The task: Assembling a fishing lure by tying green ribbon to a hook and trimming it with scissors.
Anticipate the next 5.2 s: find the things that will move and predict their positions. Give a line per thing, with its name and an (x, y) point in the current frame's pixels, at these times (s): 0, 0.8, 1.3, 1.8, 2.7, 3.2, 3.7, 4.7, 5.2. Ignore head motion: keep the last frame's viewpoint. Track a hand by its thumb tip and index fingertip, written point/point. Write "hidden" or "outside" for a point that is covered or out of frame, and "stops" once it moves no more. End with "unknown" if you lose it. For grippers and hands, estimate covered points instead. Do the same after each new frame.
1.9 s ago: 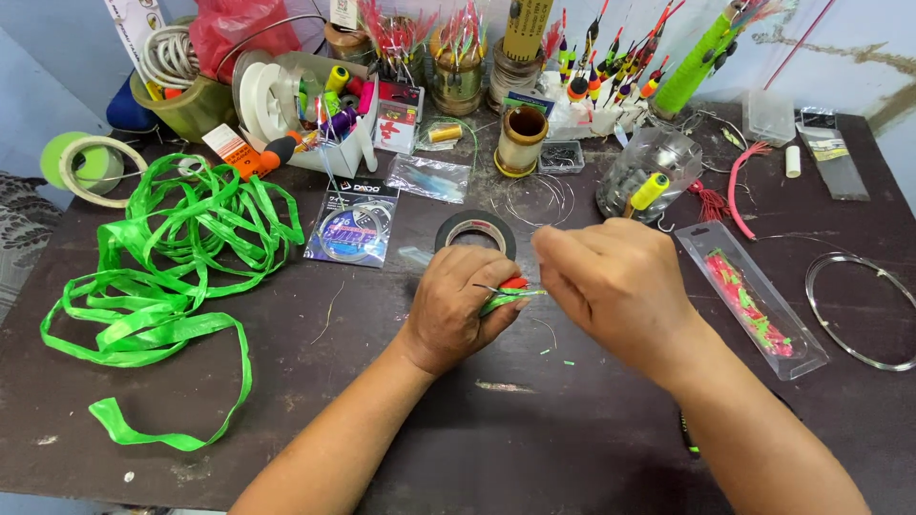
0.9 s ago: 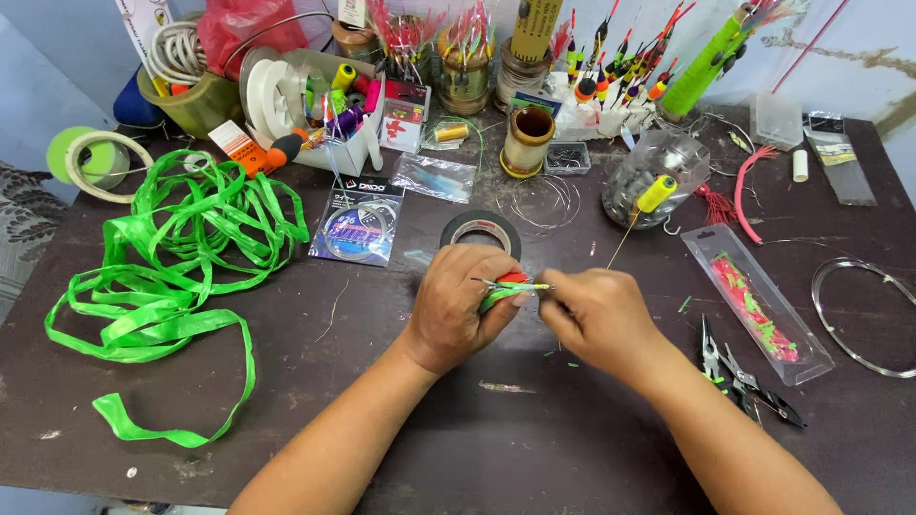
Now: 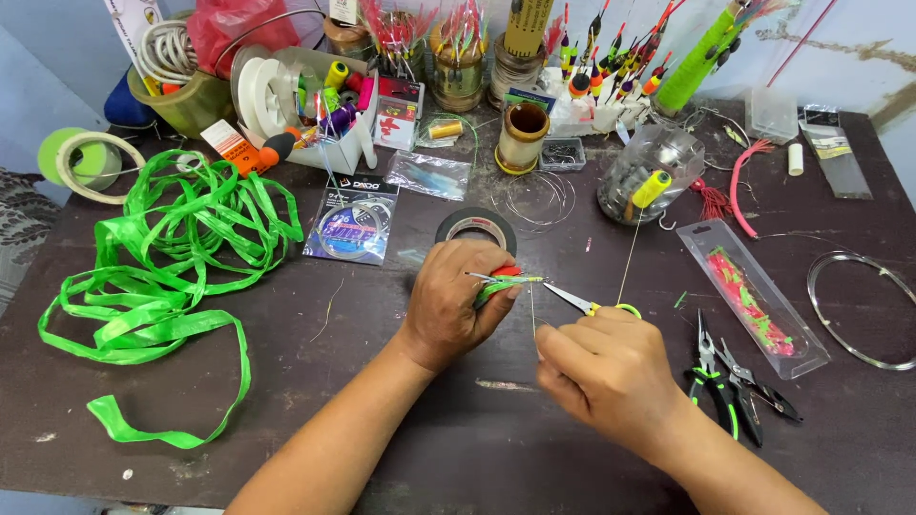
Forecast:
strand of yellow thread: (534, 318) (541, 269) (535, 255) (530, 277) (537, 320) (545, 291) (536, 267) (531, 283) (530, 298)
right hand: (543, 345)/(547, 348) (550, 258)/(555, 269) (541, 233)/(547, 247) (531, 273)/(546, 290) (546, 345)/(547, 348) (551, 305)/(564, 311) (537, 241)/(554, 265) (526, 286)/(551, 297) (528, 306)/(548, 325)

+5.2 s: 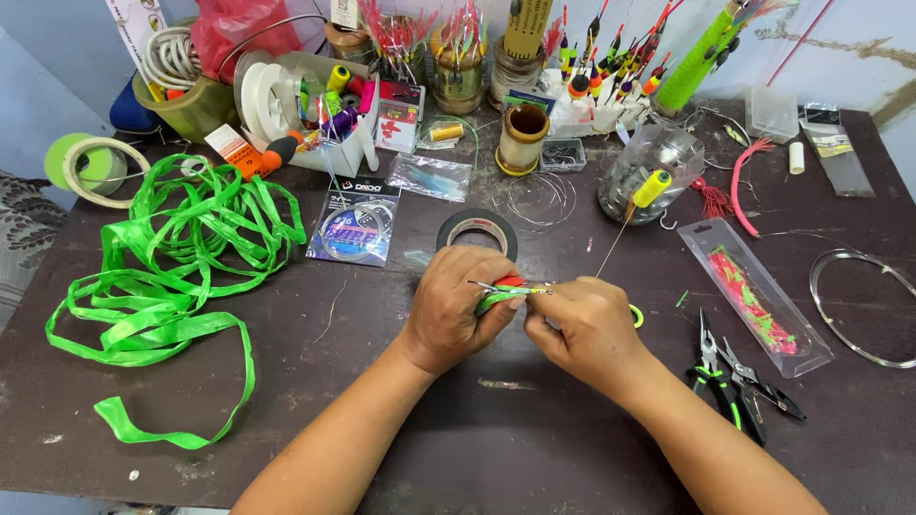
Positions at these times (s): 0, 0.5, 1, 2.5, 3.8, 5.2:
strand of yellow thread: (530, 298) (527, 300) (530, 319) (530, 264) (538, 329) (529, 284)
right hand: (527, 306)/(548, 324) (522, 322)/(543, 339) (531, 344)/(544, 357) (524, 246)/(550, 262) (539, 377)/(553, 366) (524, 291)/(544, 302)

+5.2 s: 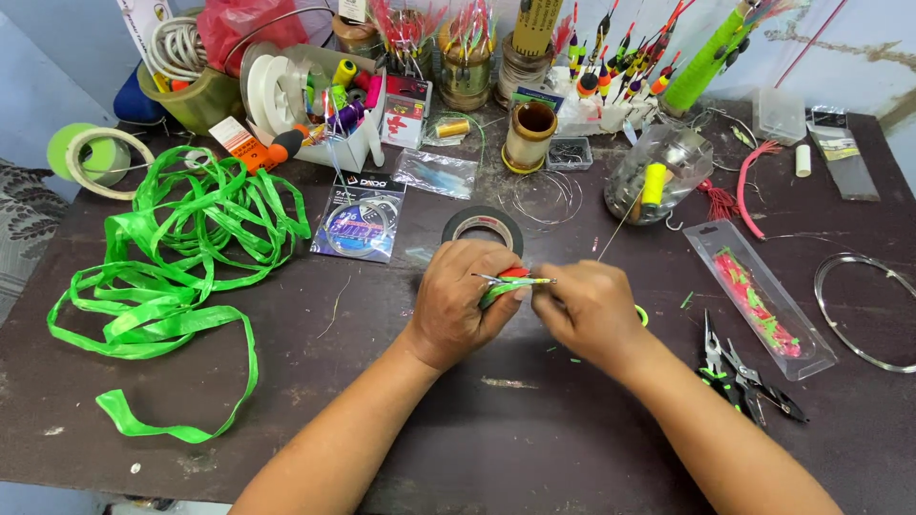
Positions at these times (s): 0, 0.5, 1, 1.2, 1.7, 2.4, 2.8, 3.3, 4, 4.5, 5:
strand of yellow thread: (535, 282) (537, 314) (547, 320) (552, 306) (544, 251) (532, 293) (539, 320) (559, 287) (541, 257) (536, 299) (547, 315)
right hand: (530, 288)/(550, 300) (537, 344)/(544, 345) (551, 354)/(564, 350) (558, 326)/(574, 323) (551, 215)/(554, 232) (527, 322)/(542, 323) (540, 357)/(553, 358) (564, 308)/(577, 307) (541, 239)/(552, 254) (528, 337)/(541, 336) (554, 349)/(570, 361)

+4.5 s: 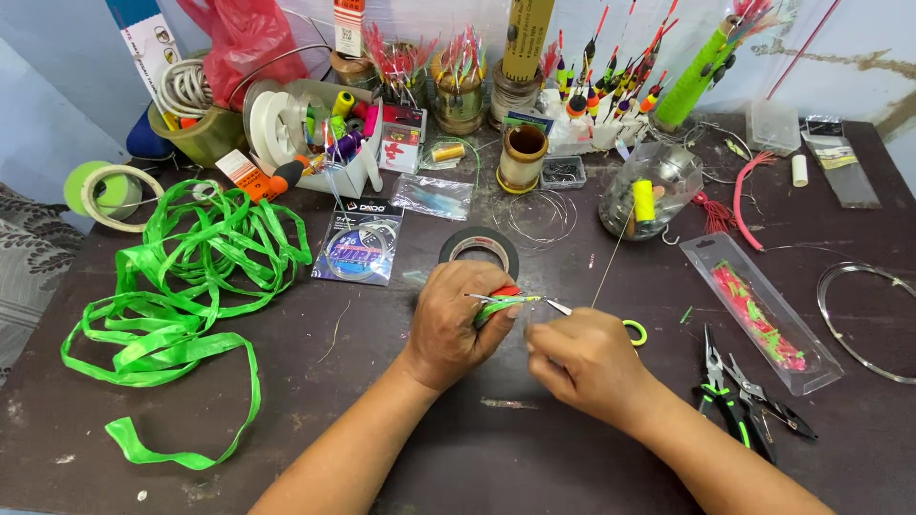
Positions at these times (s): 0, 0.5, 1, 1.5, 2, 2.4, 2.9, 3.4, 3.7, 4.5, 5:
strand of yellow thread: (528, 318) (534, 335) (538, 304) (535, 275) (526, 290) (528, 319) (537, 337) (540, 284) (534, 285) (522, 316) (531, 345)
right hand: (521, 356)/(535, 355) (542, 369)/(559, 381) (540, 307)/(535, 301) (537, 247)/(545, 263) (520, 292)/(542, 297) (522, 355)/(536, 355) (540, 380)/(566, 380) (542, 265)/(539, 271) (533, 268)/(530, 281) (522, 346)/(540, 354) (532, 391)/(545, 392)

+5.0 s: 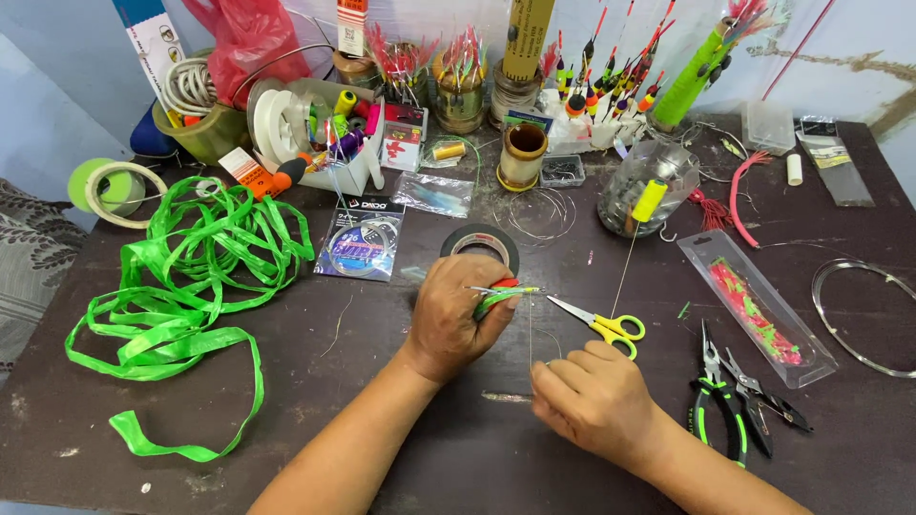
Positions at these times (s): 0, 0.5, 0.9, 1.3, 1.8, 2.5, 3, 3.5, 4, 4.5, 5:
strand of yellow thread: (531, 336) (537, 341) (535, 342) (535, 345) (535, 345) (547, 292) (533, 261) (533, 283) (531, 318) (534, 343) (546, 341)
left hand: (513, 296)/(508, 278) (514, 295)/(508, 280) (516, 297)/(510, 281) (519, 298)/(510, 284) (517, 300)/(510, 284) (519, 302)/(512, 284) (521, 305)/(515, 284) (524, 312)/(518, 286) (521, 304)/(515, 283) stops
right hand: (533, 381)/(545, 382) (545, 391)/(556, 388) (544, 393)/(555, 393) (541, 395)/(553, 397) (541, 397)/(552, 399) (570, 268)/(583, 297) (529, 211)/(559, 229) (528, 262)/(535, 276) (527, 352)/(542, 357) (542, 395)/(553, 401) (558, 392)/(573, 386)

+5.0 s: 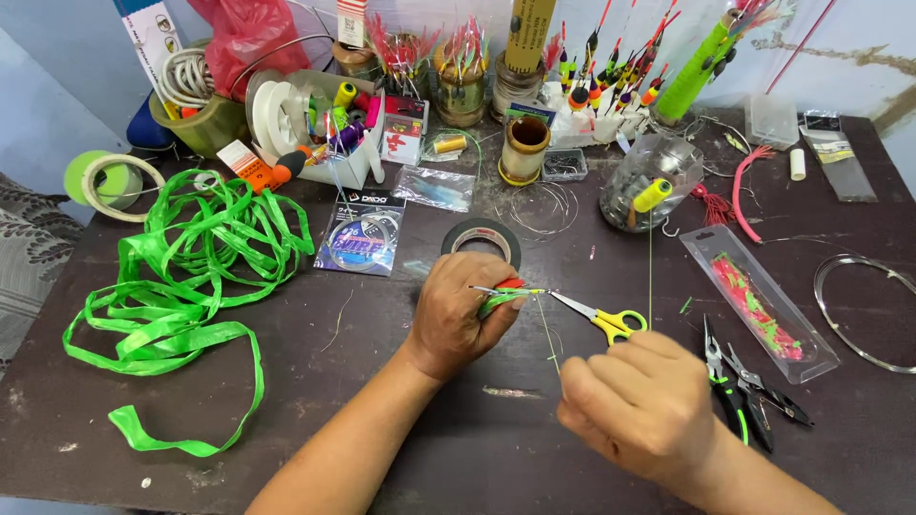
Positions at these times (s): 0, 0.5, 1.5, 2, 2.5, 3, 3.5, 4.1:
strand of yellow thread: (550, 338) (544, 268) (528, 280) (528, 312) (533, 326) (552, 298) (539, 249) (533, 251)
right hand: (562, 389)/(577, 383) (558, 223)/(575, 247) (522, 282)/(536, 295) (519, 359)/(544, 367) (537, 383)/(555, 383) (557, 332)/(580, 317) (544, 201)/(570, 228) (543, 209)/(555, 223)

